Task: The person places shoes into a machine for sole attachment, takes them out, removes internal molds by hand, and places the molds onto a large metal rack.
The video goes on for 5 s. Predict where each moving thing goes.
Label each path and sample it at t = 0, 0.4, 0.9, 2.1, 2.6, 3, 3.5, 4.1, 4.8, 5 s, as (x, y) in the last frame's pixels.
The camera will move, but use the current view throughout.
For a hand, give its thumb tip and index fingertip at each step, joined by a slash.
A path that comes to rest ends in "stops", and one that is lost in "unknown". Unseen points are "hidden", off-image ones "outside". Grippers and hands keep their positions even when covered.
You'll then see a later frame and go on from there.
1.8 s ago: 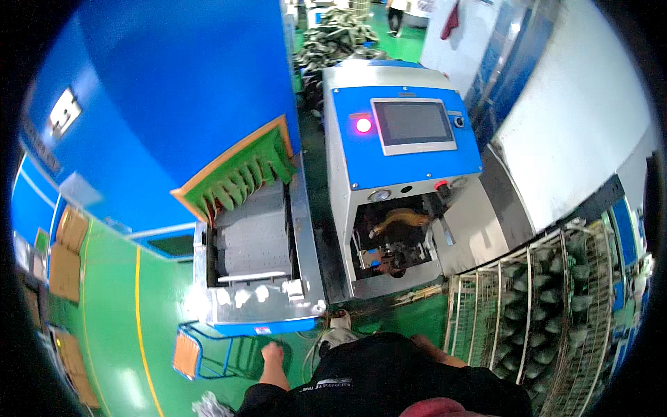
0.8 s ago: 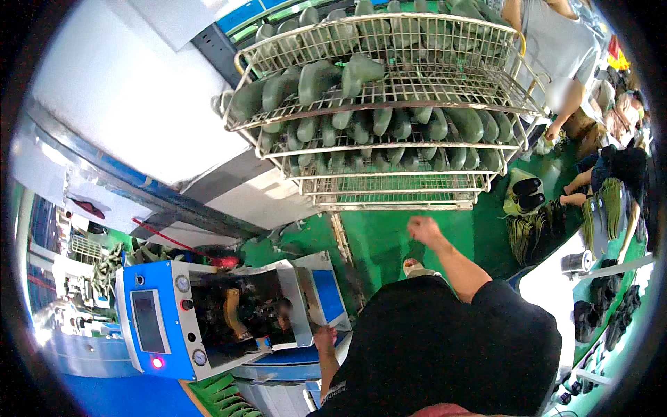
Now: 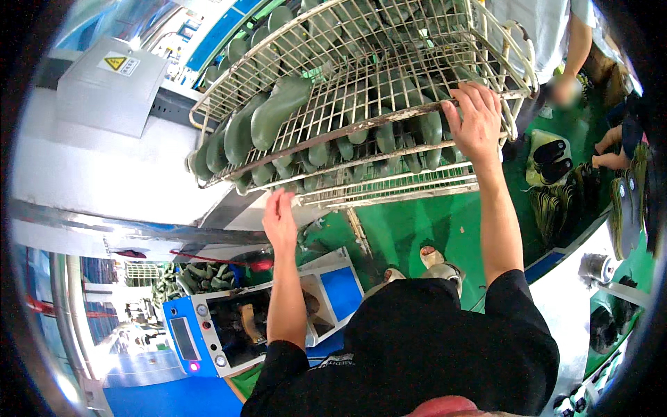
left hand: (286, 196)/(284, 190) (299, 164)/(291, 145) (307, 146)/(299, 145) (321, 142)/(299, 127) (318, 143)/(294, 128) (317, 145)/(313, 145) (316, 138)/(309, 135) (316, 135)/(308, 126) (324, 139)/(317, 131) (324, 140)/(314, 132)
right hand: (447, 103)/(456, 92) (447, 114)/(450, 91) (450, 108)/(448, 96) (468, 75)/(473, 74) (469, 73)/(474, 66) (485, 89)/(493, 75) (470, 100)/(465, 79) (475, 100)/(462, 80) (489, 89)/(482, 72) (480, 85)/(478, 73)

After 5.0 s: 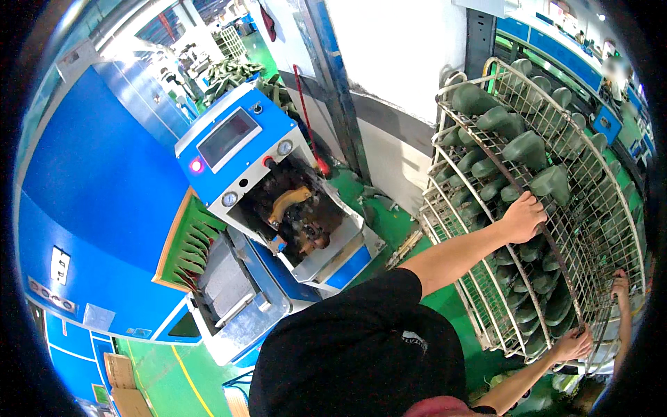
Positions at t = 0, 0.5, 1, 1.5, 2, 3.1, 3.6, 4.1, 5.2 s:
left hand: (534, 232)/(540, 222) (532, 231)/(538, 223) (534, 231)/(540, 225) (533, 230)/(541, 223) (531, 226)/(538, 221) (534, 235)/(541, 226) (534, 237)/(536, 224) (533, 237)/(545, 219) (355, 332)/(353, 332)
right hand: (580, 330)/(588, 326) (582, 330)/(587, 328) (586, 329)/(589, 330) (577, 338)/(586, 333) (578, 333)/(586, 331) (587, 341)/(592, 334) (574, 270)/(580, 270) (574, 271)/(575, 271) (573, 262)/(578, 254)

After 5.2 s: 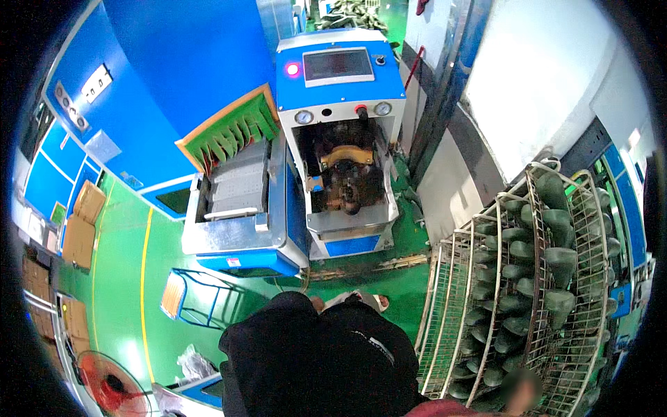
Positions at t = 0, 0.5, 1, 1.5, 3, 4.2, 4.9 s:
left hand: (318, 299)/(316, 299) (342, 270)/(340, 266) (355, 289)/(355, 284) (344, 295)/(339, 296) (346, 288)/(346, 287) (347, 279)/(351, 279) (368, 279)/(375, 281)
right hand: (520, 382)/(528, 379) (517, 386)/(523, 384) (518, 388)/(515, 387) (520, 391)/(516, 390) (524, 391)/(522, 392) (514, 391)/(514, 390) (511, 398)/(511, 398)

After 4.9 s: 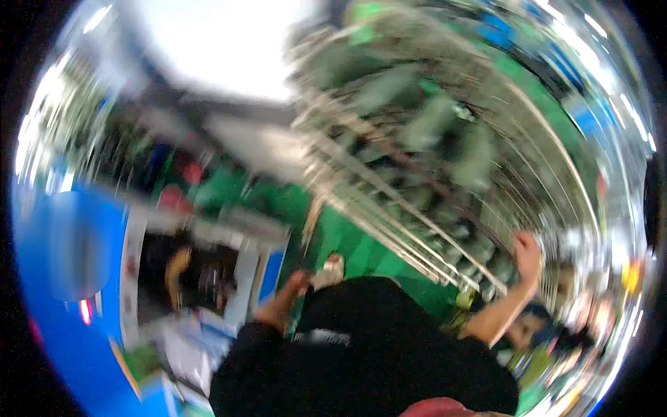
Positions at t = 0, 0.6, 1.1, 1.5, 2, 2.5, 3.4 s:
left hand: (311, 291)/(316, 284) (326, 302)/(326, 293) (334, 318)/(324, 308) (310, 318)/(309, 305) (328, 359)/(328, 357) (334, 341)/(338, 338) (356, 353)/(359, 351)
right hand: (513, 237)/(513, 232) (522, 225)/(522, 216) (526, 228)/(530, 218) (373, 264)/(374, 252) (316, 263)/(325, 259) (339, 251)/(336, 251) (339, 235)/(337, 235)

